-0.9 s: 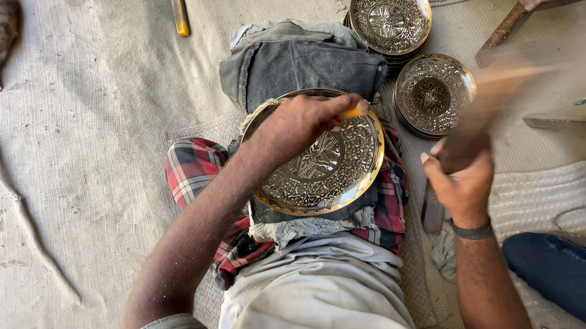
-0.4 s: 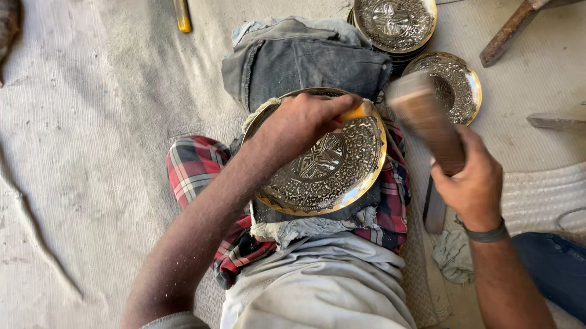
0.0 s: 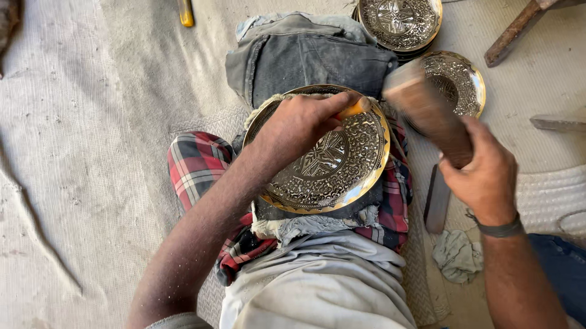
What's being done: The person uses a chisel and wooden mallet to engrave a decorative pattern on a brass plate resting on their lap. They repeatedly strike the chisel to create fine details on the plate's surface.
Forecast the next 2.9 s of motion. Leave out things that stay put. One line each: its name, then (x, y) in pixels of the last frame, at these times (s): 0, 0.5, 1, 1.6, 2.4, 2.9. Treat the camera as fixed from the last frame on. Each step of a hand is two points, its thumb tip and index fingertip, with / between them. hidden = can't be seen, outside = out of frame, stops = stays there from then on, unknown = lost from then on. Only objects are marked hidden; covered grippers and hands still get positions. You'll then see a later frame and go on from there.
wooden mallet: (434, 119) (484, 101) (416, 128) (416, 135) (338, 104) (312, 123)
yellow-handled chisel: (351, 111) (342, 111) (340, 113) (331, 118) hidden hidden
left hand: (341, 125)/(353, 98) (336, 127)/(346, 97) (336, 130)/(342, 99) (329, 132)/(330, 102) (282, 136)/(263, 126) (285, 135)/(277, 130)
right hand: (435, 159)/(459, 126) (432, 151)/(458, 124) (431, 160)/(446, 126) (430, 153)/(445, 121) (365, 98)/(325, 71) (355, 115)/(313, 87)

